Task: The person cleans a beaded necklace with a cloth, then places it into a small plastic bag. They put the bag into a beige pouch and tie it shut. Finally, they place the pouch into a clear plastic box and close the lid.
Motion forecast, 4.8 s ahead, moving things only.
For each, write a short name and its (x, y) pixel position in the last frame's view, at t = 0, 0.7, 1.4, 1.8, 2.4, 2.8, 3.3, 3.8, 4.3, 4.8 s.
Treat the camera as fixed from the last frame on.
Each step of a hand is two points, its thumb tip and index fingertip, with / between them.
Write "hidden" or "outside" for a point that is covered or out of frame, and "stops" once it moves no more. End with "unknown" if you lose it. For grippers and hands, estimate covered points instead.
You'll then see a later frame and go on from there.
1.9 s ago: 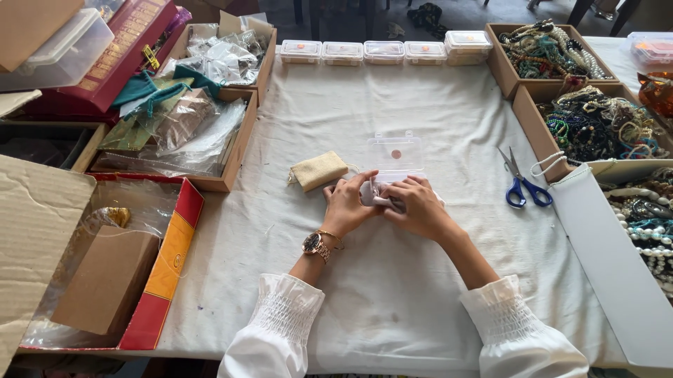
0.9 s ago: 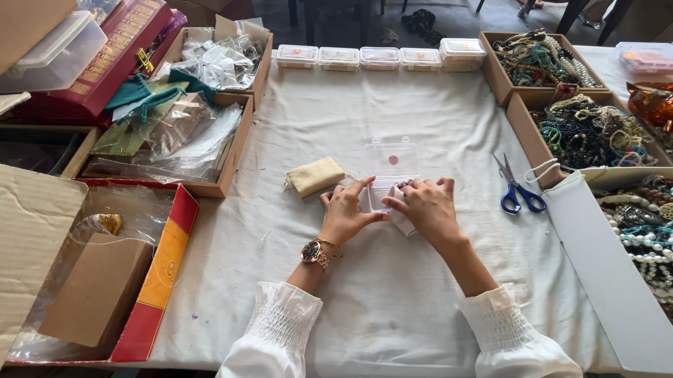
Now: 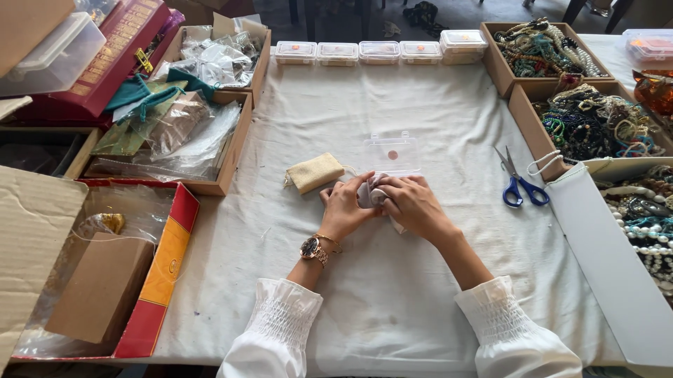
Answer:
clear plastic box with red sticker: (396, 184) (400, 184) (400, 186) (393, 190) (398, 190) (402, 197) stops
pale pink cloth: (375, 195) (373, 196) (376, 197) (396, 199) (374, 199) (426, 172) (508, 176) stops
beige drawstring pouch: (314, 172) (314, 172) (314, 172) (314, 172) (314, 172) (314, 172) (314, 172) (329, 167) (369, 176) (389, 173)
left hand: (387, 213)/(374, 172) (382, 211)/(375, 173) (383, 209)/(375, 173) (390, 214)/(373, 173) (384, 211)/(374, 174) (394, 219)/(377, 175) (397, 217)/(369, 167) (331, 183)/(322, 160) (355, 166)/(360, 169) (374, 175)/(367, 162)
right hand: (384, 201)/(379, 194) (380, 209)/(376, 201) (366, 222)/(373, 199) (380, 208)/(401, 185) (366, 209)/(378, 195) (432, 162)/(437, 148) (395, 193)/(397, 165) (389, 196)/(392, 166) (400, 182)/(406, 154) (406, 179)/(406, 169)

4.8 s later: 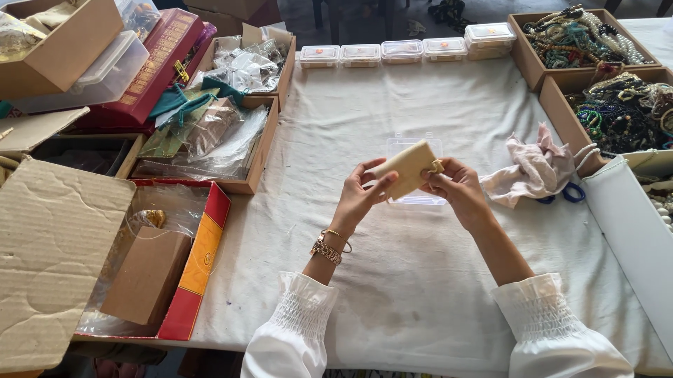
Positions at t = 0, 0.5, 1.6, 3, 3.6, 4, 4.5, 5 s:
beige drawstring pouch: (406, 170) (407, 173) (417, 183) stops
left hand: (391, 173)/(385, 160) (396, 187)/(379, 156) (399, 189)/(393, 179) (412, 203)/(407, 198) (411, 201)/(404, 200) (390, 188)/(376, 178) (389, 202)/(382, 195) (395, 192)/(391, 190)
right hand: (425, 176)/(425, 167) (434, 172)/(430, 166) (435, 181)/(445, 182) (425, 203)/(424, 196) (425, 201)/(425, 195) (447, 185)/(442, 179) (444, 190)/(446, 187) (438, 184)/(445, 181)

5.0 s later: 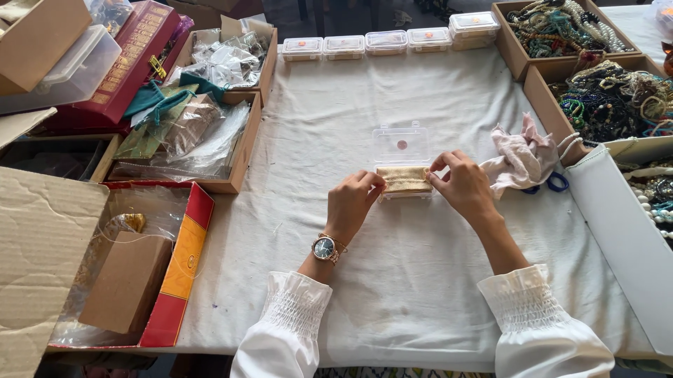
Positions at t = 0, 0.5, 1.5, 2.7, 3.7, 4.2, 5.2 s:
left hand: (383, 185)/(379, 183) (382, 197)/(382, 193) (387, 185)/(376, 187) (389, 184)/(364, 160) (390, 188)/(389, 170) (394, 187)/(390, 164) (397, 199)/(371, 153)
right hand: (427, 176)/(434, 172) (434, 182)/(435, 177) (434, 176)/(431, 172) (433, 180)/(429, 162) (417, 194)/(413, 164) (417, 185)/(413, 159) (512, 167)/(521, 160)

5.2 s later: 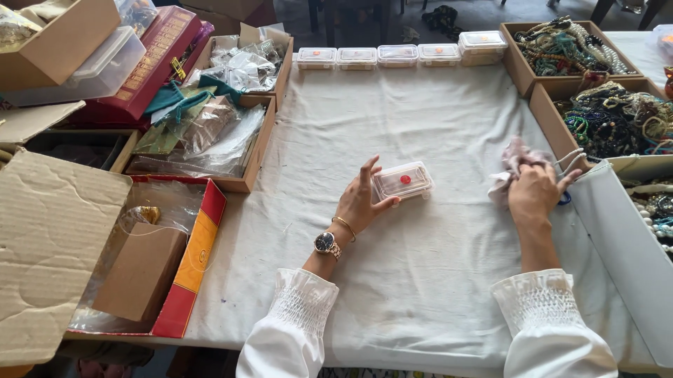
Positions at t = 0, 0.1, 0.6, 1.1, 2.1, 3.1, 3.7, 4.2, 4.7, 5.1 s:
pale pink cloth: (517, 168) (508, 166) (407, 185) (421, 192) (411, 195) (398, 192) (419, 192) (407, 191) (401, 192) (411, 194)
left hand: (401, 200)/(376, 155) (403, 204)/(378, 156) (402, 209)/(379, 156) (403, 208)/(381, 156) (401, 209)/(379, 158) (395, 210)/(382, 162) (404, 209)/(384, 162) (402, 209)/(381, 160) (401, 208)/(387, 167) (402, 208)/(388, 169)
right hand: (511, 175)/(521, 168) (508, 171)/(509, 170) (410, 195)/(397, 196) (415, 187)/(412, 176) (415, 186)/(409, 177) (391, 203)/(381, 194) (424, 181)/(414, 174) (414, 190)/(404, 184) (402, 194)/(399, 188) (413, 192)/(402, 186)

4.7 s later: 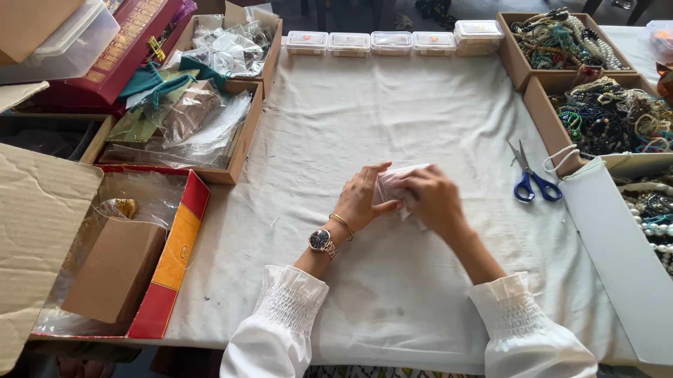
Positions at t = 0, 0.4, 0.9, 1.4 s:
pale pink cloth: (404, 191) (413, 193) (427, 187) (439, 185)
right hand: (402, 191)/(399, 185) (414, 189)/(403, 183) (433, 168)/(423, 157) (448, 168)/(437, 161)

